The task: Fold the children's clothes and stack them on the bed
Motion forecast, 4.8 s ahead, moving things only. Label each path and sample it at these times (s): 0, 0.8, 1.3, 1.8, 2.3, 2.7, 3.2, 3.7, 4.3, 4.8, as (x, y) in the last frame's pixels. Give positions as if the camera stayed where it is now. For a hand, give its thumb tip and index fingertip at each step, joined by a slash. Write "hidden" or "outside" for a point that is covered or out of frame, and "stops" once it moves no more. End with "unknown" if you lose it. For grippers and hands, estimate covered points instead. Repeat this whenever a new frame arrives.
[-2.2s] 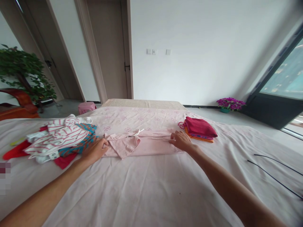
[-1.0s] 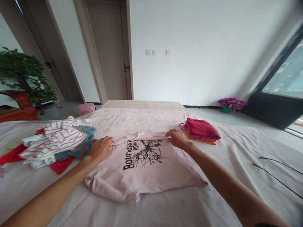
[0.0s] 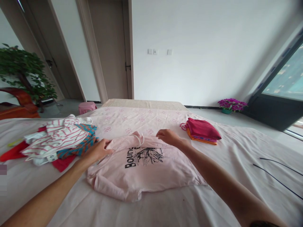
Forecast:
left hand: (111, 149)/(111, 144) (104, 149)/(115, 148) unknown
right hand: (159, 137)/(157, 137) (144, 154)/(140, 153) (167, 134)/(168, 132) (157, 138)/(157, 130) (164, 144)/(161, 140) (123, 164)/(126, 164) (145, 141)/(142, 137) (154, 150)/(149, 143) (168, 161)/(162, 157) (185, 174)/(178, 176)

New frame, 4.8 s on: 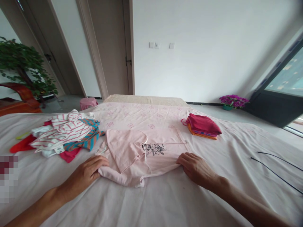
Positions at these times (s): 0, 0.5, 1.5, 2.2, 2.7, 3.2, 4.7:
pale pink printed T-shirt: (144, 155) (145, 143) stops
left hand: (101, 169)/(107, 168) (115, 139)/(114, 137) (108, 142)/(105, 140) (110, 147)/(109, 138) (109, 143)/(109, 139) (115, 133)/(117, 128) (115, 131)/(113, 134)
right hand: (186, 165)/(179, 167) (178, 140)/(172, 136) (180, 137)/(180, 135) (131, 135)/(129, 134) (137, 130)/(139, 127) (137, 129)/(135, 125) (137, 130)/(140, 134)

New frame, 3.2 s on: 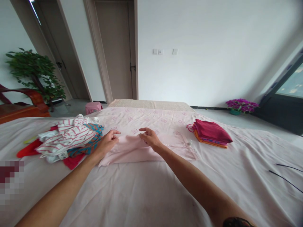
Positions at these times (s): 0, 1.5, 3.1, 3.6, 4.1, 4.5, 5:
pale pink printed T-shirt: (148, 149) (149, 150) (153, 149) (151, 149) (149, 149) (137, 149) (132, 149)
left hand: (119, 139)/(120, 134) (118, 137)/(117, 140) (133, 151)/(135, 144) (137, 158)/(137, 147) (135, 157)/(135, 147) (134, 157)/(136, 147) (143, 156)/(147, 147)
right hand: (141, 136)/(139, 131) (141, 137)/(144, 141) (186, 141)/(189, 136) (183, 146)/(188, 147) (181, 141)/(177, 134) (147, 141)/(147, 132) (155, 137)/(152, 131)

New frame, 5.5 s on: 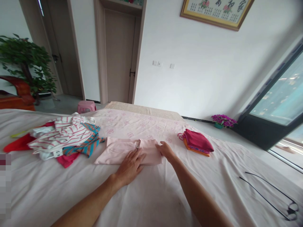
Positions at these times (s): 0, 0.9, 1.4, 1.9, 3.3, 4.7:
pale pink printed T-shirt: (132, 151) (157, 152) (148, 153) (146, 150) (144, 152) (202, 135)
right hand: (156, 145)/(157, 143) (173, 144)/(172, 143) (157, 155)/(156, 143) (157, 165)/(150, 150) (153, 146)/(155, 147) (209, 132)/(207, 130)

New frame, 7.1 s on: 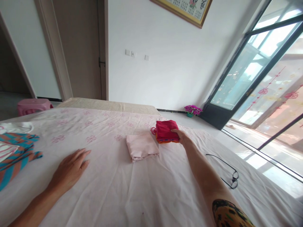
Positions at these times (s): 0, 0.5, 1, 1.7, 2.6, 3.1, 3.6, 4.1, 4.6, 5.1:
pale pink printed T-shirt: (142, 146) (142, 146) (142, 146) (138, 158) (145, 151) (160, 144) hidden hidden hidden hidden
red-topped stack of folded clothes: (167, 131) (160, 120) (144, 140) (145, 141) (152, 135) (166, 133) stops
white top with red stripes: (6, 149) (6, 149) (6, 149) (6, 149) (6, 149) (6, 149) (6, 149) outside (34, 157) (90, 166)
left hand: (87, 160)/(90, 151) (87, 160)/(90, 151) (87, 160)/(90, 151) (86, 160)/(89, 151) (87, 160)/(90, 151) (87, 159)/(90, 151) (77, 156)/(84, 147) outside (50, 146)/(54, 147) (56, 168)/(60, 156)
right hand: (170, 131)/(171, 131) (166, 118)/(167, 119) (151, 136)/(150, 137) (154, 132)/(150, 137) (159, 129)/(157, 130) (169, 126)/(170, 124) (159, 127)/(159, 123) (135, 160)/(132, 154) (136, 160)/(133, 156) (134, 161)/(131, 158)

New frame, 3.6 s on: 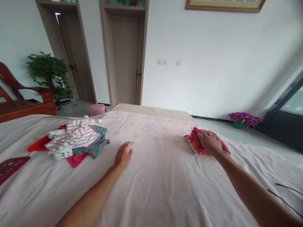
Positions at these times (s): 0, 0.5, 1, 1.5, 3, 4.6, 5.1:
white top with red stripes: (75, 137) (77, 134) (115, 143) (138, 159) (139, 162) (156, 162) (146, 142)
left hand: (130, 148)/(134, 142) (77, 131)/(74, 135) (124, 137)/(124, 138) (120, 153)/(121, 146) (125, 150)/(125, 149) (151, 143)/(149, 139) unknown
right hand: (199, 135)/(198, 131) (175, 163)/(171, 157) (176, 164)/(171, 159) (174, 164)/(171, 160) (142, 162)/(141, 147) (166, 161)/(164, 150) (207, 135)/(205, 137)

